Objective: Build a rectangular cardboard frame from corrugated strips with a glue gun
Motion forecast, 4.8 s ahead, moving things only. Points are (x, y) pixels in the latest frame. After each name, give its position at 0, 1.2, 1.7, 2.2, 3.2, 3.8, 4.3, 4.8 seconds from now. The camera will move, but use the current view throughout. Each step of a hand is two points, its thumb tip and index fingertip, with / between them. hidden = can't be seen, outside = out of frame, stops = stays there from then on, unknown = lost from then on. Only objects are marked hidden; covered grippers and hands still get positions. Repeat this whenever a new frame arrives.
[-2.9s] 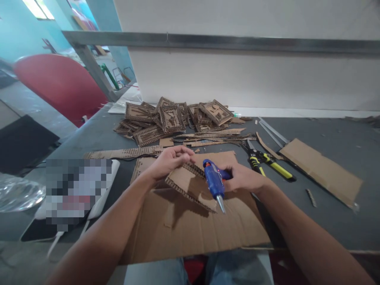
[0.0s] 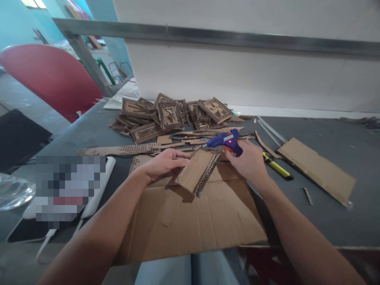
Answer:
blue hot glue gun: (226, 142) (222, 144) (206, 158) (205, 159) (216, 148) (220, 144) (224, 142) (228, 139)
right hand: (228, 150)/(231, 151) (223, 152)/(231, 155) (215, 163)/(218, 164) (215, 163)/(217, 165) (223, 155)/(221, 154) (226, 152)/(225, 150) (230, 150)/(228, 147) (233, 148)/(232, 147)

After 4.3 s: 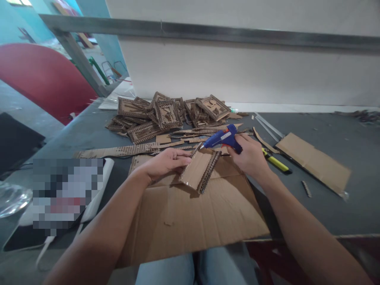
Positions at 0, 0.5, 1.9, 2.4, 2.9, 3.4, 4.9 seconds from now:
blue hot glue gun: (224, 139) (227, 136) (208, 144) stops
cardboard panel with corrugated border: (199, 169) (199, 169) (153, 116) (166, 119) (195, 170) stops
left hand: (195, 162)/(198, 160) (196, 163)/(199, 160) (146, 126)/(149, 123) (158, 130)/(163, 129) (189, 157)/(192, 159) (186, 158)/(191, 159) (189, 162)/(195, 160)
right hand: (229, 147)/(228, 144) (232, 145)/(232, 144) (174, 149)/(175, 152) (199, 121)/(196, 124) (196, 146)/(195, 154) (190, 157)/(189, 162) (200, 148)/(197, 149)

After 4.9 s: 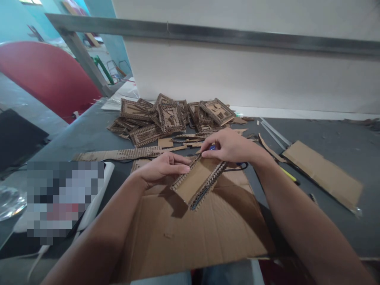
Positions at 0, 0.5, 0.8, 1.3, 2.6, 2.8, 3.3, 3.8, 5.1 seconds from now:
blue hot glue gun: (214, 148) (214, 148) (225, 147) (219, 145) (195, 142) (195, 142) (195, 143) (196, 143) (199, 135)
cardboard panel with corrugated border: (198, 180) (192, 216) (197, 164) (190, 148) (192, 153) stops
narrow corrugated cardboard strip: (187, 171) (187, 194) (186, 160) (179, 146) (181, 150) stops
left hand: (192, 171)/(198, 168) (186, 199)/(192, 193) (190, 161)/(189, 158) (184, 147)/(183, 148) (188, 150)/(183, 149) stops
right hand: (203, 155)/(201, 155) (208, 142)/(209, 146) (217, 155)/(229, 155) (226, 155)/(230, 152) (204, 148)/(202, 141) (204, 148)/(204, 145) (206, 148)/(203, 146) (205, 147)/(202, 144) (207, 140)/(205, 134)

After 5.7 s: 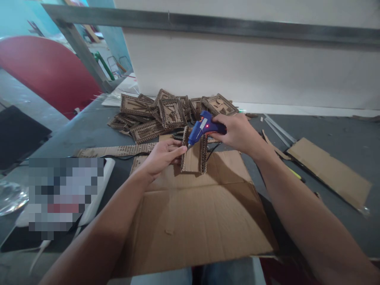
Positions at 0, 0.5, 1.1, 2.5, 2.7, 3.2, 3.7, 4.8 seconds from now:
blue hot glue gun: (203, 127) (205, 124) (208, 123) (215, 116) (216, 115) (221, 118) (217, 137) (227, 136)
cardboard panel with corrugated border: (194, 152) (194, 152) (195, 154) (196, 156) (195, 156) (198, 161) (188, 219) (194, 211)
narrow corrugated cardboard strip: (185, 148) (184, 148) (185, 149) (186, 152) (186, 152) (189, 155) (185, 198) (187, 193)
left hand: (191, 149)/(184, 147) (191, 149)/(185, 148) (191, 150)/(186, 148) (192, 152)/(189, 150) (192, 152)/(188, 150) (192, 157)/(190, 153) (184, 205)/(190, 196) (191, 199)/(195, 193)
right hand: (211, 134)/(209, 126) (212, 131)/(212, 124) (214, 130)/(214, 122) (221, 124)/(221, 115) (223, 123)/(222, 115) (223, 127)/(226, 123) (218, 134)/(224, 137) (185, 147)/(183, 149)

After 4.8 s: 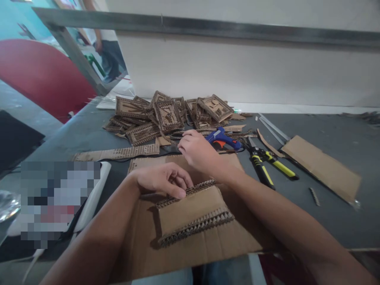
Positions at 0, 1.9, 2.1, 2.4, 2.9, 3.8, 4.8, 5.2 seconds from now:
cardboard panel with corrugated border: (191, 212) (194, 198) (194, 198) (192, 201) (200, 186) (203, 166) (206, 165) (204, 162)
narrow corrugated cardboard strip: (185, 194) (182, 185) (182, 185) (184, 186) (194, 169) (201, 152) (203, 150) (203, 148)
narrow corrugated cardboard strip: hidden (185, 188) (185, 188) (186, 188) (195, 172) (201, 156) (203, 153) (203, 151)
left hand: (188, 200)/(192, 194) (191, 184)/(195, 181) unknown
right hand: (182, 148)/(180, 150) (213, 167)/(210, 174) (209, 168)/(208, 174) (205, 177)/(203, 174) (214, 167)/(215, 168) (221, 154)/(224, 156) (223, 151)/(228, 155) (222, 151)/(227, 154)

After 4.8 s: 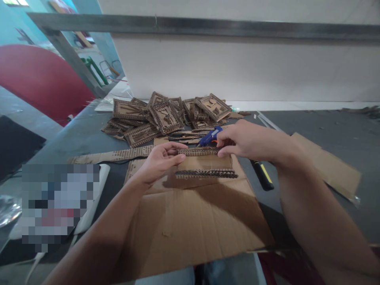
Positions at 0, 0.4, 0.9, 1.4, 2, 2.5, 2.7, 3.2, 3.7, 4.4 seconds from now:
cardboard panel with corrugated border: (204, 165) (202, 162) (195, 166) (193, 166) (195, 163) (197, 165) (197, 166) (196, 165) (196, 166) (191, 164)
narrow corrugated cardboard strip: (201, 150) (200, 148) (192, 151) (191, 151) (193, 149) (194, 150) (194, 151) (194, 150) (193, 152) (193, 148)
narrow corrugated cardboard strip: (201, 154) (200, 151) (192, 154) (191, 154) (193, 152) (194, 154) (194, 155) (194, 154) stops
left hand: (189, 156)/(188, 149) (187, 154)/(187, 147) (190, 159)/(188, 151) (189, 158)/(188, 150) (189, 157)/(188, 149) (188, 157)/(192, 148) (188, 158)/(193, 148) (187, 158)/(192, 147) (188, 159)/(193, 148) (178, 145)/(183, 138)
right hand: (220, 151)/(225, 154) (219, 151)/(225, 154) (210, 153)/(215, 155) (204, 155)/(201, 156) (207, 151)/(201, 152) (213, 149)/(203, 153) (213, 150)/(203, 152) (214, 151)/(209, 152) (204, 153)/(203, 156) (209, 149)/(205, 152)

